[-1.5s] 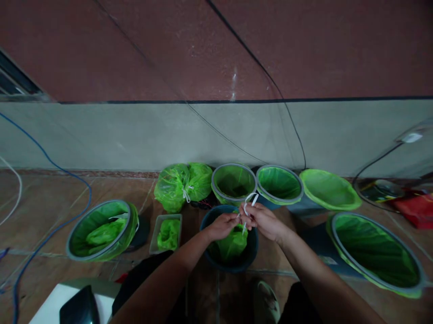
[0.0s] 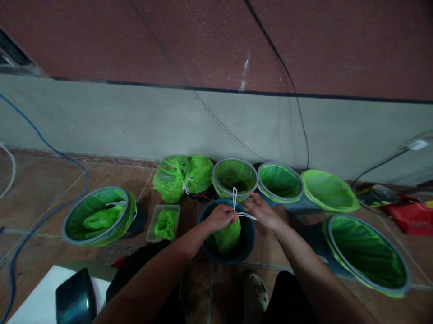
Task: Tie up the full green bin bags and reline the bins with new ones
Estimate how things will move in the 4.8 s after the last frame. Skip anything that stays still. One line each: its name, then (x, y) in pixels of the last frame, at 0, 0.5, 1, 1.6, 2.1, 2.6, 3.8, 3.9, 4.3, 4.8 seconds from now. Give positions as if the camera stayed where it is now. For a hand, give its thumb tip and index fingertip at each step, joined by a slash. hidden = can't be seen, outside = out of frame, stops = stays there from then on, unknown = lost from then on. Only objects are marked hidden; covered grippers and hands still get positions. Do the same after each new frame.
left hand: (237, 214)/(238, 222) (232, 213)/(233, 216) (232, 216)/(235, 217) (231, 209)/(233, 213) (218, 206)/(220, 211) (234, 212)/(231, 213) (230, 218)/(230, 216) (229, 218)/(232, 217) (229, 211)/(232, 209) (232, 212)/(229, 214)
right hand: (243, 204)/(244, 195) (233, 215)/(237, 228) (231, 218)/(233, 218) (238, 208)/(236, 211) (248, 210)/(249, 216) (234, 206)/(241, 217) (233, 220)/(236, 225) (233, 218)/(236, 224) (231, 213)/(229, 216) (234, 212)/(232, 217)

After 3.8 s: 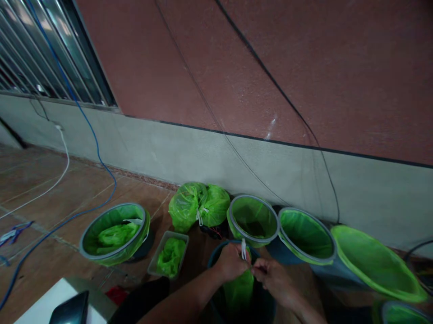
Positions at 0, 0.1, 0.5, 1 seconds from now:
left hand: (248, 268)/(249, 266) (248, 267)/(252, 267) (249, 259)/(252, 257) (252, 261)/(249, 263)
right hand: (251, 271)/(254, 279) (252, 270)/(254, 278) (251, 262)/(248, 266) (254, 261)/(251, 268)

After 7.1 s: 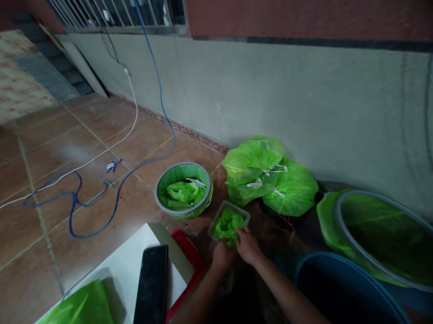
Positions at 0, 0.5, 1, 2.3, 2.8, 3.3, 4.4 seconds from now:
empty green bin bag: (229, 224) (230, 216) (281, 190) hidden outside outside outside
left hand: (232, 248)/(230, 240) (237, 232)/(230, 225) (241, 215)/(238, 218) outside (398, 230)/(376, 227) unknown
right hand: (239, 241)/(234, 232) (233, 209)/(231, 211) (293, 208)/(290, 204) unknown

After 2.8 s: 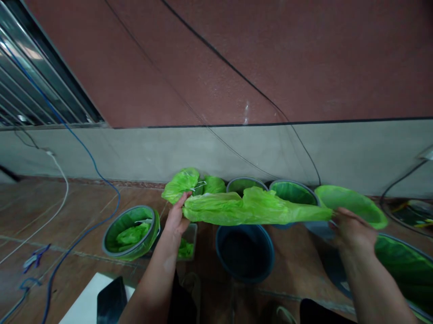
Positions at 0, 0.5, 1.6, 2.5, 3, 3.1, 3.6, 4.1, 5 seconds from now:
empty green bin bag: (252, 209) (236, 227) (258, 212) (258, 251) (347, 271) (352, 267) (336, 243) (304, 218) (276, 226)
right hand: (333, 210)/(334, 209) (263, 215)/(261, 212) (346, 218)/(350, 220) (250, 211)/(251, 206) (279, 203)/(279, 197) (278, 202)/(278, 196) (261, 206)/(264, 197) (249, 229)/(242, 217) (263, 229)/(252, 214)

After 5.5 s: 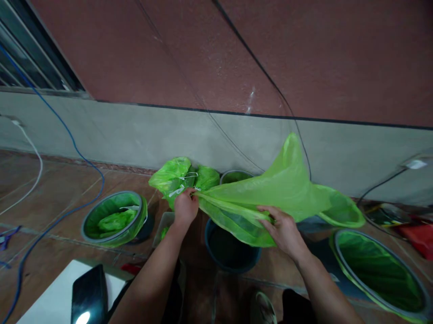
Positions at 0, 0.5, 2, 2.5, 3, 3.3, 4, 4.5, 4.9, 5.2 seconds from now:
empty green bin bag: (267, 200) (240, 218) (269, 216) (287, 216) (322, 230) (331, 235) (288, 257) (287, 261) (325, 313) outside
left hand: (193, 196)/(196, 192) (180, 193)/(183, 189) (205, 208)/(209, 204) (216, 197)/(216, 193) (226, 212)/(232, 202) (227, 209)/(230, 196) (203, 229)/(204, 217) (239, 246)/(251, 256) (277, 256)/(263, 238) unknown
right hand: (260, 218)/(256, 210) (269, 231)/(258, 219) (319, 201)/(331, 196) (401, 242)/(395, 232) outside outside outside outside outside outside

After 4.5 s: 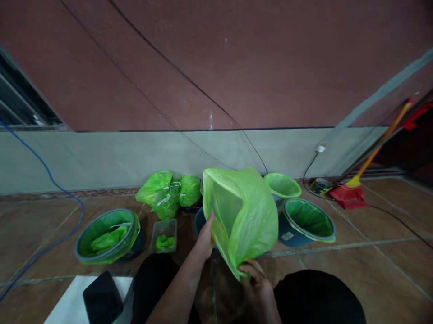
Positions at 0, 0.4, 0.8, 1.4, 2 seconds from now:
empty green bin bag: (242, 216) (261, 234) (263, 253) (225, 215) (202, 208)
left hand: (213, 215)/(223, 221) (233, 211)/(229, 208) unknown
right hand: (242, 275)/(236, 272) (236, 276)/(227, 277) (227, 281)/(218, 285) (264, 230)/(274, 219) (238, 197)/(235, 196)

